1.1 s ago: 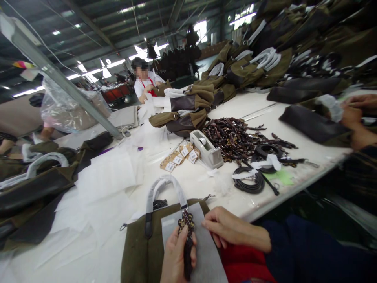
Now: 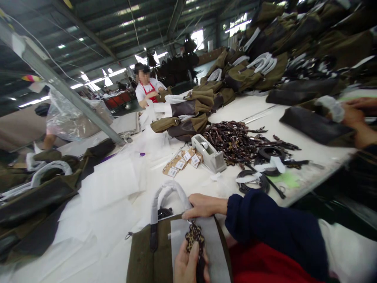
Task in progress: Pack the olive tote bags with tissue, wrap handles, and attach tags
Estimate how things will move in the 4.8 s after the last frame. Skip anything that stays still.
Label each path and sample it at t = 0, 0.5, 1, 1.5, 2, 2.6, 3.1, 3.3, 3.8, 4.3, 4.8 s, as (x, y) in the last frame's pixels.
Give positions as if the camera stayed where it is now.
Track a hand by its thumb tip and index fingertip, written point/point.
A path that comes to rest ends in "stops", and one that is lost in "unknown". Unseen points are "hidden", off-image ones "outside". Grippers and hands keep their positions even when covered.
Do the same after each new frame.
olive tote bag with metal plate: (165, 255) (166, 246) (172, 222) (170, 219) stops
white tissue sheet: (203, 250) (196, 247) (182, 244) (176, 242) (176, 241) (169, 235) (168, 234) (167, 233) (168, 229) (166, 230) (165, 233)
leopard-print bag charm: (195, 240) (195, 232) (196, 224) (191, 222) (193, 224) (184, 227) (175, 229) (170, 229) hidden hidden hidden
right hand: (183, 220)/(193, 215) (193, 202)/(199, 207) (210, 205)/(214, 206) (198, 221)/(195, 219) (198, 224)/(197, 220) (193, 216)/(197, 219) (193, 218)/(195, 216) (193, 217)/(195, 216) (191, 210)/(187, 201) (190, 212)/(192, 212) (197, 219)/(201, 224)

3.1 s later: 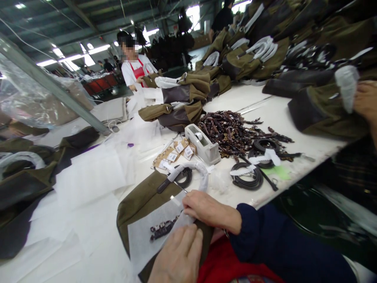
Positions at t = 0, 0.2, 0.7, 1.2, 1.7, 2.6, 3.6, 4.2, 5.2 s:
white tissue sheet: (158, 232) (156, 231) (158, 227) (156, 228) (155, 232) (156, 235) (158, 239) (177, 223) (179, 220)
left hand: (188, 241)/(196, 226) (178, 232)/(190, 218) (183, 225)/(190, 217) (184, 227)/(191, 221) (182, 223)/(187, 216) (185, 219)/(191, 215) (188, 230)/(191, 219) (185, 229)/(188, 218) (180, 225)/(187, 218)
right hand: (184, 214)/(186, 210) (184, 212)/(187, 210) (183, 205)/(178, 196) (181, 207)/(183, 207) (189, 215)/(193, 219) (196, 239)/(188, 217) (199, 230)/(192, 214) (222, 145)/(218, 146) (220, 151)/(225, 157)

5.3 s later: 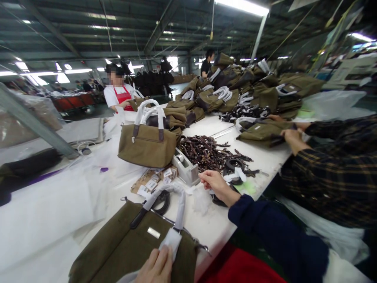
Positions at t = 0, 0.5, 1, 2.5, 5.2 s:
white tissue sheet: (160, 257) (140, 282) outside (132, 280) outside
piece of clear tape: (199, 176) (169, 229) (168, 247) hidden hidden
right hand: (197, 175)/(202, 180) (169, 224)/(176, 227) (171, 248)/(176, 255) (168, 262)/(167, 242) outside

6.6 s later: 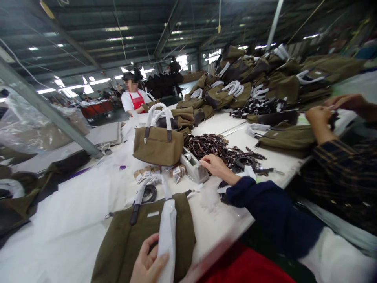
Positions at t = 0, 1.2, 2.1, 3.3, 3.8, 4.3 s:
olive tote bag with metal plate: (147, 240) (147, 240) (147, 240) (147, 240) (153, 243) (157, 246)
white tissue sheet: (167, 240) (164, 246) (162, 248) (166, 248) (176, 243) (195, 237)
piece of clear tape: (199, 162) (190, 191) (164, 249) (164, 243) hidden hidden
left hand: (170, 249)/(159, 237) (166, 250)/(158, 237) (164, 251)/(159, 235) (154, 254)/(158, 241) unknown
right hand: (202, 161)/(202, 164) (191, 193)/(197, 195) (163, 250)/(174, 241) (175, 249)/(166, 245) (194, 210)/(188, 205) (168, 222)/(167, 216)

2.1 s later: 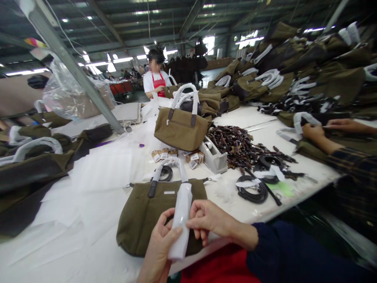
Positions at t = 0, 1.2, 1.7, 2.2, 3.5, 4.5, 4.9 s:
olive tote bag with metal plate: (162, 216) (162, 216) (169, 218) (174, 220) (182, 207) (183, 215) (183, 215)
white tissue sheet: (181, 222) (184, 223) (193, 221) (213, 221) (202, 220) stops
brown barcode hang tag: hidden hidden hidden hidden (178, 160) (177, 156) (181, 174)
left hand: (185, 224)/(177, 211) (176, 225)/(175, 215) unknown
right hand: (185, 224)/(192, 219) (193, 226)/(185, 220) (213, 196)/(208, 190) (185, 202)/(184, 196) (187, 213)/(185, 206) (182, 149)/(178, 152) (192, 158)/(188, 168)

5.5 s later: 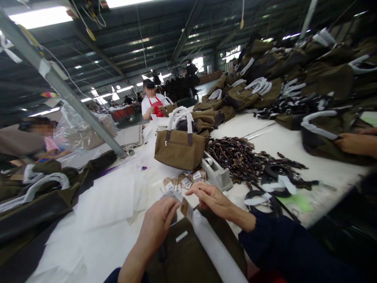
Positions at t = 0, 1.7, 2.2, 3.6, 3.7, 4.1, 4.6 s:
olive tote bag with metal plate: (188, 253) (174, 276) outside outside stops
brown barcode hang tag: (186, 209) (192, 250) (185, 260) (167, 268) (165, 270) (169, 276) (169, 269)
left hand: (179, 205)/(179, 213) (151, 229)/(156, 222) (157, 230)/(163, 221) (150, 250)/(152, 252) (151, 251)/(154, 253) (165, 251)/(167, 252) (158, 251)/(161, 257)
right hand: (194, 191)/(188, 197) (170, 226)/(178, 231) (161, 238)/(166, 245) (166, 245)/(164, 237) (165, 247)/(164, 237) (167, 247)/(164, 239) (169, 239)/(165, 234)

